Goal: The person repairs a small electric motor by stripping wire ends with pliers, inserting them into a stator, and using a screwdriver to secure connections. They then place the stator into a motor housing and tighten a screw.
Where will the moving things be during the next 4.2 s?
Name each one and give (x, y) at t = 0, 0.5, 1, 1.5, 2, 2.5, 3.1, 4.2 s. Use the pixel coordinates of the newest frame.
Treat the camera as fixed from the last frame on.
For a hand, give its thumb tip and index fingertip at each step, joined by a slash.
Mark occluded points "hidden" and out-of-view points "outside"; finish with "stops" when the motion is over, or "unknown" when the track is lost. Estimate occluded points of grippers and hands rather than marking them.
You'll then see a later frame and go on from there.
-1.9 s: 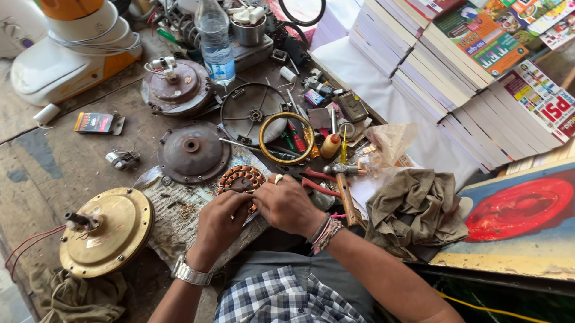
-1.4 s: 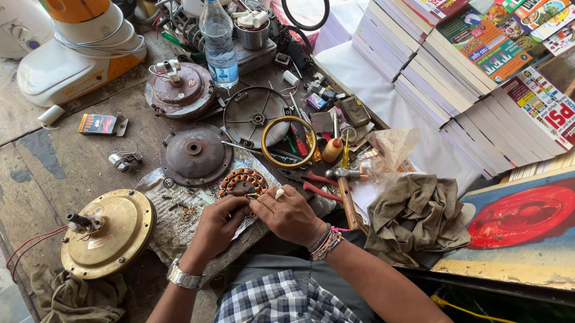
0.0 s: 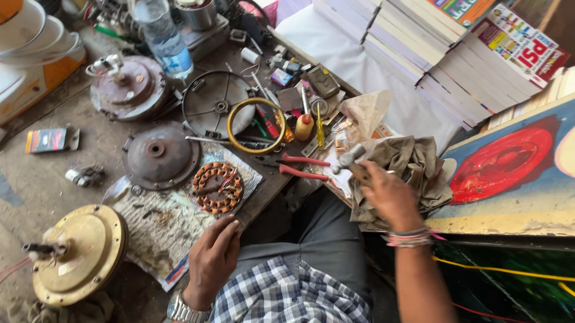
wooden-handled hammer: (364, 176) (391, 183) stops
gold metal ring: (256, 126) (256, 126) (256, 126) (256, 126) (256, 126) (256, 126) (256, 126) (224, 111)
left hand: (239, 232)/(236, 221) (264, 241)/(263, 231) (262, 253)/(262, 243) (262, 253)/(262, 243) (263, 260)/(262, 252) (260, 261)/(259, 250) (227, 231)/(201, 216) (227, 230)/(203, 213)
right hand: (363, 188)/(365, 165) (349, 209)/(347, 194) (282, 232)/(280, 219) (259, 235)/(257, 220) (242, 230)/(239, 215) (244, 219)/(240, 203) (275, 171)/(281, 147) (236, 133)/(237, 121)

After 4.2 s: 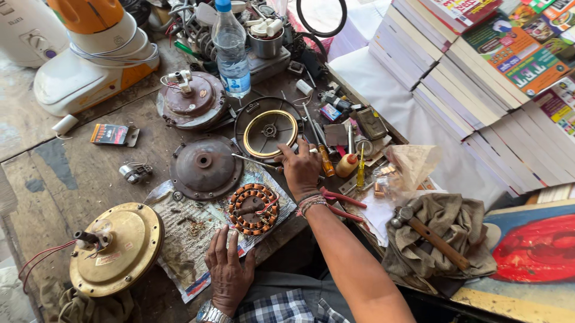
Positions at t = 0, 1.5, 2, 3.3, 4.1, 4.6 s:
black-handled soldering iron: (268, 165) (312, 164) (290, 174) (301, 168) stops
left hand: (252, 251)/(234, 231) (249, 249)/(237, 230) (249, 249)/(236, 229) (252, 251)/(243, 231) (268, 253)/(272, 241) (259, 238)/(266, 235)
right hand: (277, 156)/(280, 145) (314, 174)/(323, 165) (290, 184)/(295, 173) (311, 133)/(317, 131) (278, 257)/(283, 254) (275, 270)/(279, 268)

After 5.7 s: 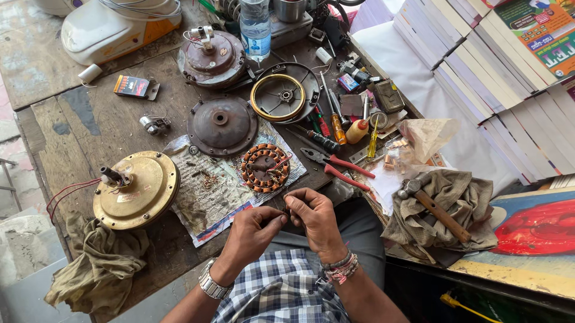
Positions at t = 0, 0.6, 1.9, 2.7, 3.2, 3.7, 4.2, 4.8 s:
red-handled pliers: (338, 167) (332, 164) (302, 220) (301, 220) (300, 223) (296, 235) (298, 225) (295, 217)
thin piece of wire: (287, 206) (270, 196) (272, 188) (271, 187) (271, 190) (263, 191) (266, 185) (269, 182)
left hand: (283, 220)/(284, 217) (267, 197)/(271, 199) (267, 190)/(269, 189) (266, 191)/(267, 191) (269, 192)/(271, 191) (262, 192)/(262, 187) (263, 190)/(261, 185) (261, 182)/(263, 187)
right hand: (290, 199)/(287, 199) (327, 181)/(338, 166) (304, 250)/(295, 232) (304, 248)/(297, 236) (306, 254)/(299, 248) (318, 257)/(310, 249) (310, 254)/(307, 248) (296, 248)/(288, 230)

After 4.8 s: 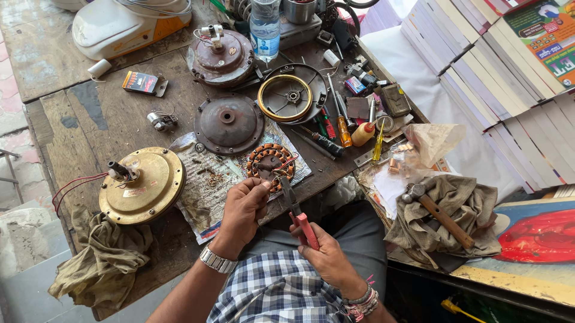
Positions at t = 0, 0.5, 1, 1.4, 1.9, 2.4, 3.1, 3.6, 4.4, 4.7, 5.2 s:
red-handled pliers: (300, 218) (299, 220) (298, 220) (387, 192) (370, 186) (385, 172) stops
thin piece of wire: (274, 182) (275, 187) (273, 186) (253, 192) (258, 195) (281, 201) (279, 200) (270, 202) (229, 168) (236, 164) (274, 133)
left hand: (266, 182)/(268, 188) (268, 188)/(265, 195) (269, 187)/(265, 191) (251, 192)/(249, 193) (254, 196)/(255, 197) (273, 203)/(278, 198) (243, 206)/(248, 205) (266, 199)/(267, 197) (229, 171)/(229, 164) (234, 165)/(233, 161) (272, 129)/(269, 125)
right hand: (300, 248)/(291, 231) (298, 240)/(297, 225) (292, 242)/(293, 236) (370, 200)/(369, 196) (377, 205)/(375, 186) (327, 204)/(329, 185) (306, 197)/(309, 195) (274, 205)/(269, 210) (259, 181)/(266, 156) (260, 170)/(264, 160) (274, 149)/(279, 144)

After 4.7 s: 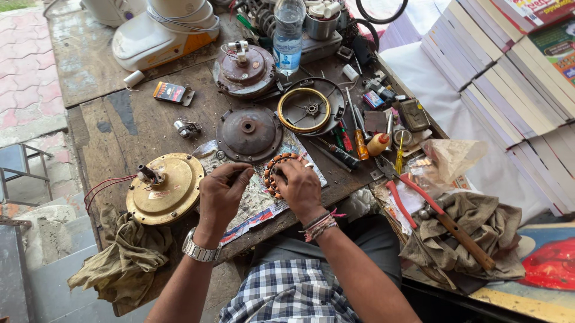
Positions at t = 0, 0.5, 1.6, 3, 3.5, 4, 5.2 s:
thin piece of wire: (252, 170) (290, 141) (287, 142) (294, 147) (289, 143) (289, 142) (282, 148)
left hand: (251, 171)/(250, 167) (289, 137)/(286, 133) (286, 138)/(285, 136) (297, 142)/(293, 134) (291, 138)/(283, 137) (291, 137)/(278, 139) (280, 142)/(281, 140)
right hand: (275, 177)/(279, 167) (289, 157)/(294, 151) (308, 164)/(320, 147) (310, 164)/(321, 149) (309, 163)/(315, 151) (308, 164)/(313, 153) (334, 160)/(341, 149)

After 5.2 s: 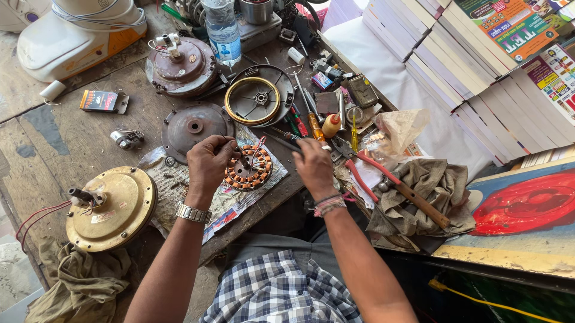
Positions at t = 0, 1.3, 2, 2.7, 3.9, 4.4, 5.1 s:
green-handled screwdriver: (292, 124) (291, 158) (273, 182) (275, 182) (276, 181) (267, 177) (271, 172)
right hand: (294, 153)/(299, 141) (295, 160)/(298, 156) (277, 183)/(278, 178) (279, 185)/(280, 179) (279, 185)/(279, 178) (267, 181)/(272, 174) (266, 170)/(272, 170)

